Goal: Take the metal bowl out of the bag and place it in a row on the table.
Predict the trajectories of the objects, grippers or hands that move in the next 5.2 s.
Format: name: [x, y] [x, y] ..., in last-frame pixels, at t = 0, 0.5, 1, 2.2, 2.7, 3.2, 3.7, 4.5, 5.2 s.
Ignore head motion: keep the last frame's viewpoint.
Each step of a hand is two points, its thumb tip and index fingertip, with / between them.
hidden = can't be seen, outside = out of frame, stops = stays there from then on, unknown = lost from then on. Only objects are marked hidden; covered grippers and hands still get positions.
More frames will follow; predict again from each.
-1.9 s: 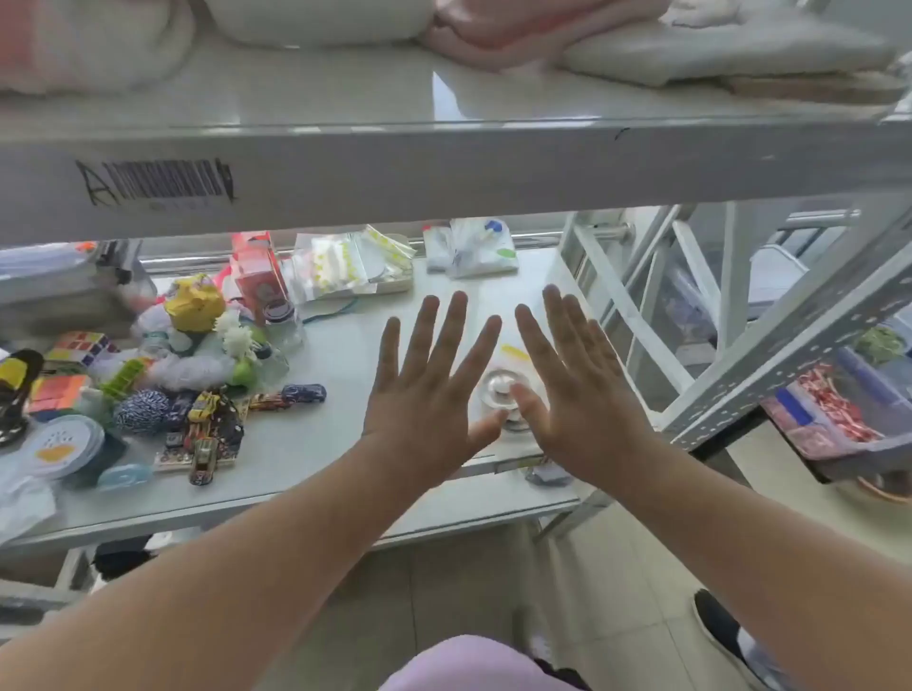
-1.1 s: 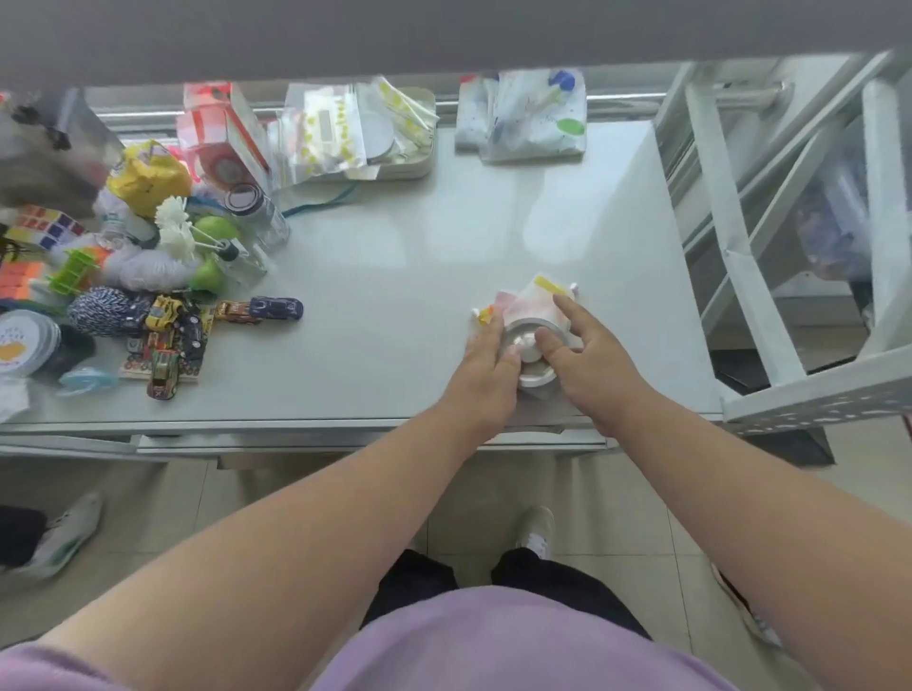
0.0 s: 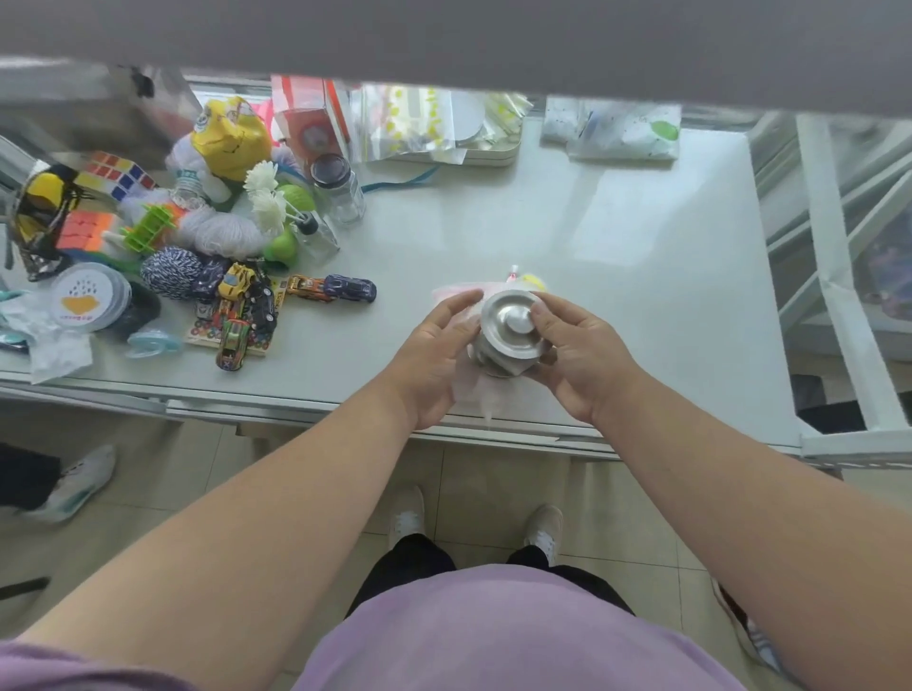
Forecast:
small steel bowl: [514, 323] [518, 316] [534, 254] stops
small steel bowl: hidden hidden hidden [476, 354] [515, 307] [529, 311] stops
small steel bowl: hidden hidden hidden hidden [490, 348] [492, 345] [478, 345] [525, 374] hidden
small mesh bag with yellow trim: [507, 313] [478, 319] [455, 318] [448, 315] [441, 313] [443, 313] [429, 327] [412, 313] [454, 281]
mesh bag with pink trim: [469, 328] [450, 326] [413, 324] [407, 335] [400, 330] [401, 325] [379, 327] [380, 312] [439, 320]
left hand: [485, 321]/[490, 298] [499, 357]/[488, 304] [449, 350]/[440, 301] [441, 335]/[440, 322] [424, 342]/[429, 326] [437, 357]/[442, 326] [415, 376]/[425, 330] [401, 350]/[377, 287] [443, 351]/[432, 280]
right hand: [530, 311]/[518, 301] [530, 299]/[521, 293] [556, 268]/[558, 271] [502, 341]/[504, 350] [538, 321]/[535, 341] [517, 338]/[522, 363] [489, 364]/[489, 376] [539, 375]/[568, 314] [510, 318]/[498, 340]

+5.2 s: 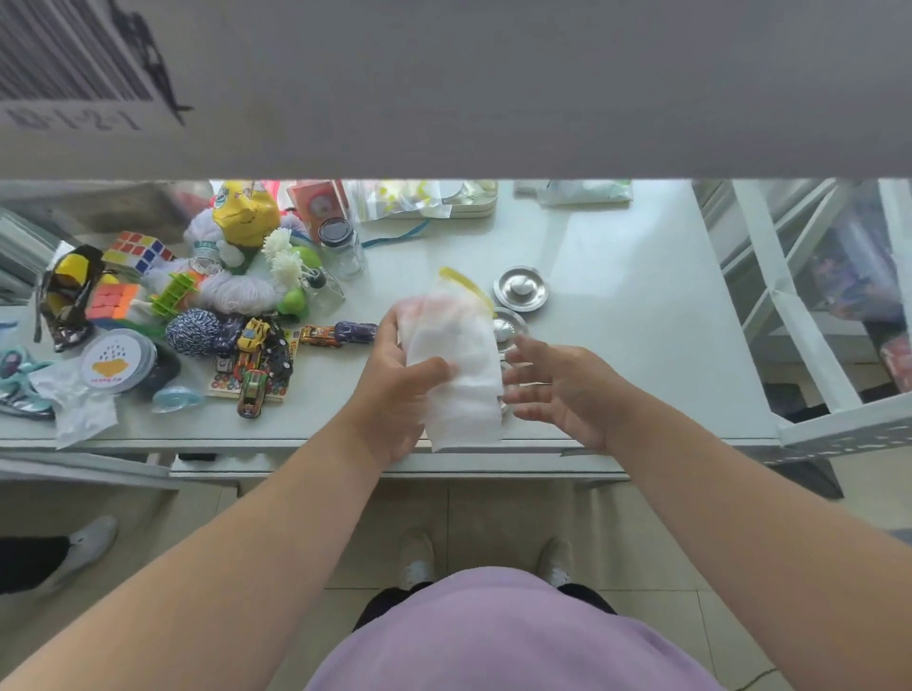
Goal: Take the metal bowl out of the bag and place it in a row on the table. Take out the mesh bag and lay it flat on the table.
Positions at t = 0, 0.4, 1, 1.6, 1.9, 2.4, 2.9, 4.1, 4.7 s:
small mesh bag with yellow trim: [459, 313] [620, 307] [599, 326] [607, 310] [607, 293] stops
mesh bag with pink trim: [447, 349] [587, 331] [582, 346] [567, 359] [587, 335] [650, 346] [693, 329] [689, 304] [689, 304]
mesh bag with orange trim: hidden hidden hidden [589, 389] [614, 372] [660, 374] [637, 390] [630, 386] [707, 407]
left hand: [455, 375]/[437, 316] [593, 323]/[581, 297] [574, 332]/[573, 309] [563, 342]/[559, 322] [582, 320]/[578, 304] [629, 352]/[621, 309] [587, 370]/[588, 316] [602, 367]/[601, 306] [595, 387]/[590, 335]
right hand: [510, 341]/[500, 363] [635, 317]/[627, 316] [614, 311]/[616, 293] [626, 282]/[636, 262] [625, 315]/[611, 326] [675, 336]/[671, 327] [717, 302]/[706, 293] [631, 362]/[622, 373] [726, 382]/[721, 381]

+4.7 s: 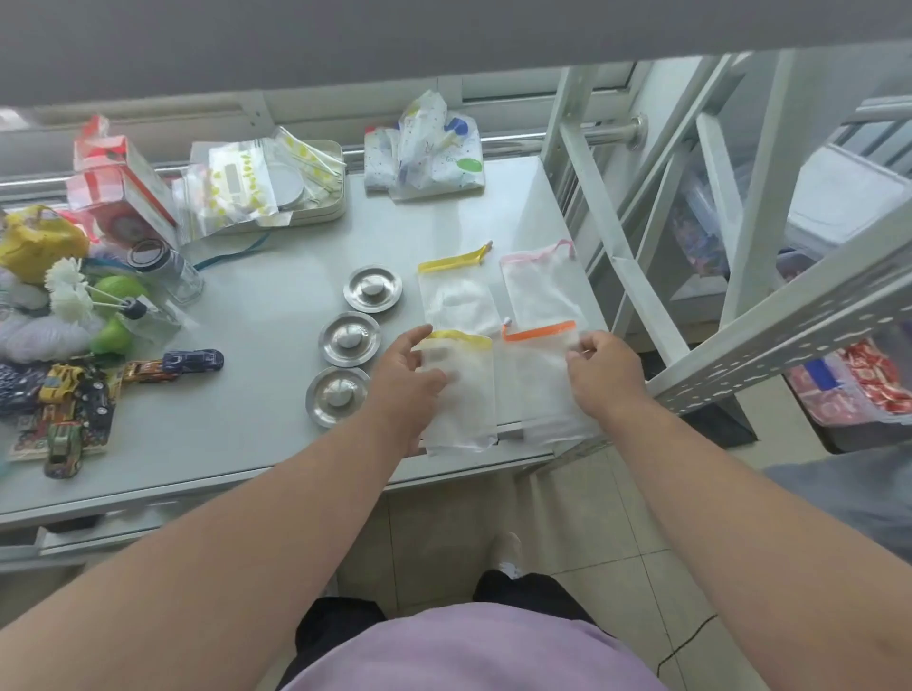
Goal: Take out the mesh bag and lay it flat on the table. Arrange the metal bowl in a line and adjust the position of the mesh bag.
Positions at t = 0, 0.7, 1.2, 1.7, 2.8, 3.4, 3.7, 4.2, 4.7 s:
small steel bowl: [372, 289] [372, 289] [372, 289] [372, 289] [372, 289] [334, 283] stops
small steel bowl: [349, 339] [349, 339] [349, 339] [349, 339] [349, 339] [343, 341] [349, 339] [343, 335] [333, 330]
mesh bag with orange trim: [549, 382] [547, 377] [547, 363] stops
long mesh bag with yellow trim: [459, 390] [477, 378] stops
left hand: [442, 379]/[433, 327] [456, 403]/[459, 350] [479, 335]/[467, 293] [480, 347]/[467, 296] [326, 352]/[330, 314] [321, 357]/[328, 333] [315, 340]/[316, 324] [313, 341]/[313, 332] [313, 384]/[306, 380]
right hand: [575, 354]/[572, 354] [554, 359]/[562, 317] [534, 331]/[536, 293] [546, 363]/[559, 319] [390, 327]/[394, 307] [349, 323]/[335, 302] [368, 312]/[380, 296] [363, 326]/[373, 322] [354, 366]/[371, 365]

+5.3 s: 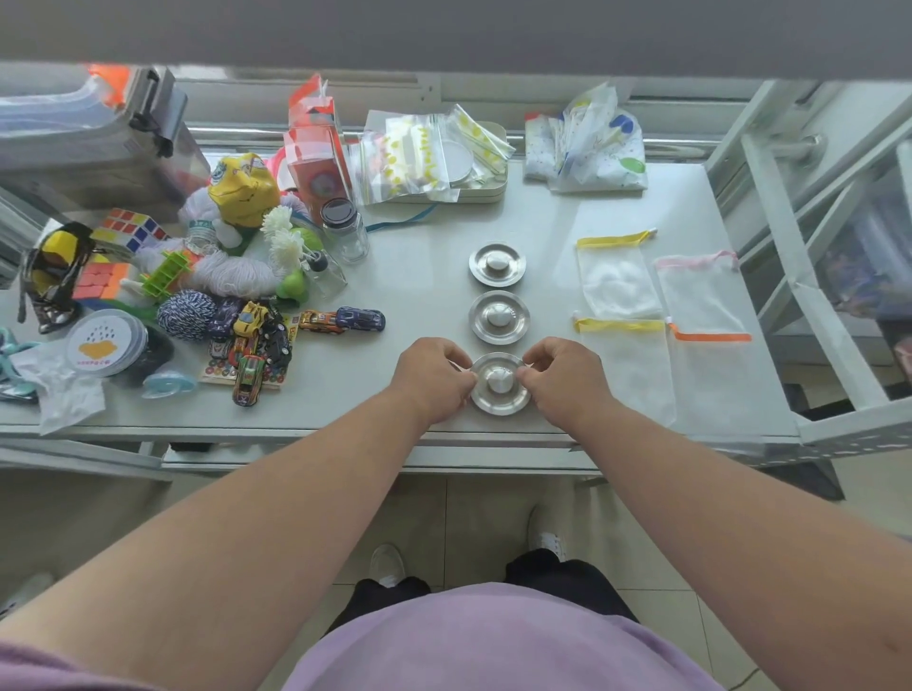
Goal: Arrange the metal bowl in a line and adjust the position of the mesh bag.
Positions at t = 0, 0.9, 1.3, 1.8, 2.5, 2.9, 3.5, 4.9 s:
small steel bowl: [499, 383] [532, 380] stops
left hand: [467, 379]/[467, 372] [580, 300]/[568, 295] [599, 303]/[587, 285] [598, 291]/[591, 269] [624, 286]/[597, 242] [675, 271]/[666, 247] [664, 237]/[655, 240] [688, 290]/[677, 245]
right hand: [523, 369]/[524, 367] [672, 309]/[666, 318] [653, 309]/[662, 322] [631, 290]/[627, 270] [675, 276]/[679, 249] [727, 303]/[731, 285] [732, 292]/[723, 269] [734, 305]/[730, 290]

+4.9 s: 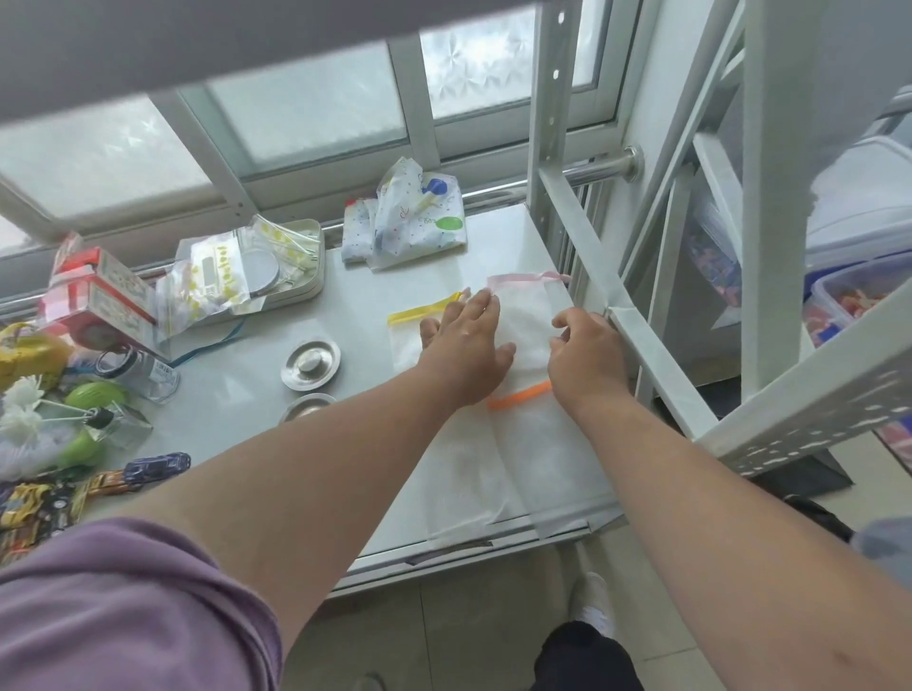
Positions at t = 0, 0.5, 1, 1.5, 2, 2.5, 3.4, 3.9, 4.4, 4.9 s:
mesh bag with orange trim: [549, 456] [549, 456] [549, 456] [549, 456] [549, 456] [549, 456] [553, 450] [566, 436] stops
left hand: [508, 340]/[491, 295] [515, 353]/[494, 319] [510, 353]/[488, 317] [447, 438]/[436, 385] [427, 471]/[418, 413] [436, 473]/[425, 409] [501, 387]/[506, 385] [525, 372]/[528, 371] [524, 376]/[534, 380] [478, 421]/[473, 408]
right hand: [562, 343]/[557, 327] [576, 341]/[567, 323] [538, 350]/[549, 338] [482, 427]/[494, 399] [461, 462]/[470, 434] [466, 460]/[471, 431] [597, 430]/[599, 412] [619, 421]/[613, 397] [562, 435]/[580, 429] [502, 452]/[514, 415]

